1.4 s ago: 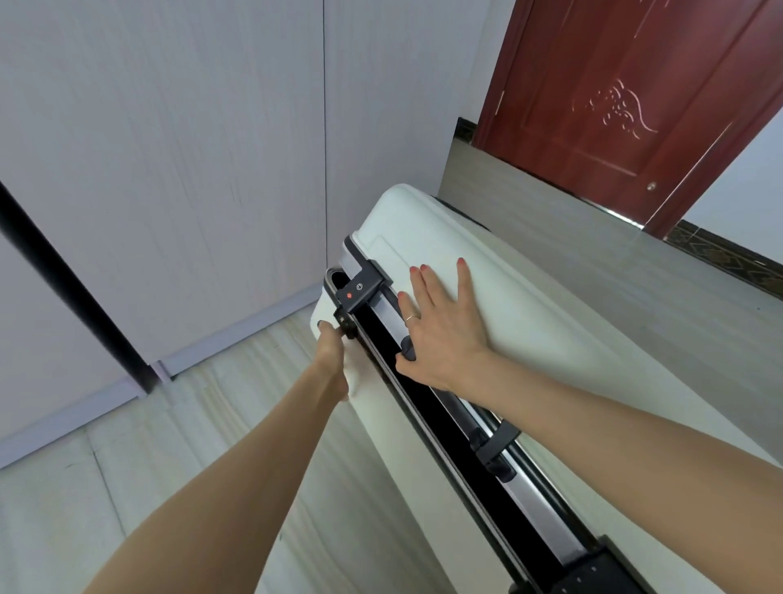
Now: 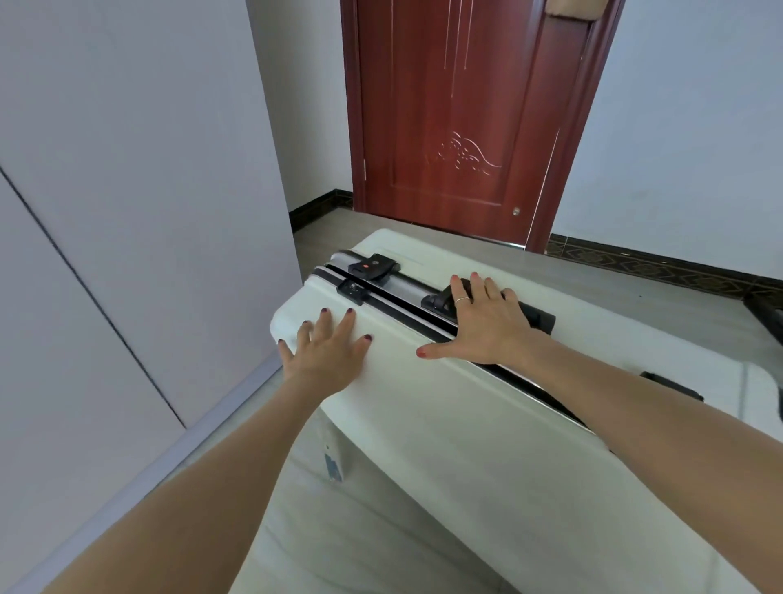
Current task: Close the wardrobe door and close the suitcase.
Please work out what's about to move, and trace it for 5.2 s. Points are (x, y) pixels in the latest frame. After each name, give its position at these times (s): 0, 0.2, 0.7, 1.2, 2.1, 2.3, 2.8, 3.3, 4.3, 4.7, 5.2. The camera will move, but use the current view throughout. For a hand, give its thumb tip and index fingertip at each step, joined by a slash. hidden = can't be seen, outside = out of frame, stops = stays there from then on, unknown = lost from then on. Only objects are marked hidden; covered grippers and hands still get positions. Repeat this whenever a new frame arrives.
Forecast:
cream-white hard-shell suitcase: (514, 404) (516, 391) (508, 374) (515, 375) (520, 382) (523, 380) (522, 388) (500, 360) (472, 319) (472, 325) (473, 338)
left hand: (366, 333)/(349, 308) (385, 313)/(372, 297) (383, 283)/(393, 248) (393, 282)/(394, 259) (544, 304)/(540, 278) (545, 305)/(539, 280) (500, 294)/(509, 271) (349, 275)/(344, 260) (303, 281)/(319, 309) (308, 354)/(302, 326) (303, 384)/(294, 367)
right hand: (417, 350)/(454, 272) (439, 326)/(464, 269) (460, 311)/(476, 266) (459, 311)/(475, 267) (626, 340)/(617, 325) (622, 344)/(613, 327) (583, 318)/(581, 305) (408, 285)/(442, 275) (390, 262)/(399, 248) (354, 273)/(373, 262) (360, 290)/(366, 290)

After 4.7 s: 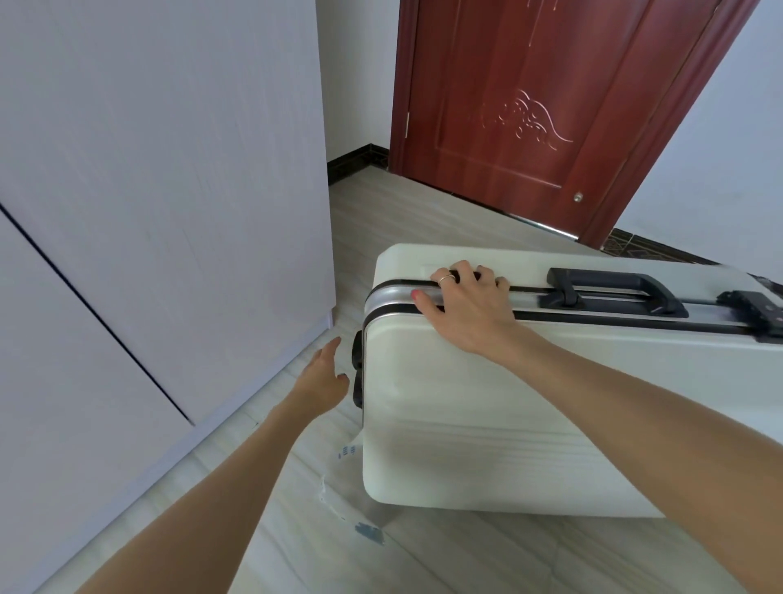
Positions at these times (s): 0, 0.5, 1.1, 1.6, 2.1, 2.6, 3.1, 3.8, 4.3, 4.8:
cream-white hard-shell suitcase: (569, 386) (561, 397) (556, 394) (567, 308) hidden hidden hidden hidden hidden hidden
left hand: (342, 374)/(335, 335) (331, 406)/(322, 384) (322, 380)/(318, 379) (237, 225)/(245, 201) unknown
right hand: (416, 291)/(437, 273) (427, 321)/(428, 313) (453, 273)/(444, 258) (531, 52)/(550, 74) unknown

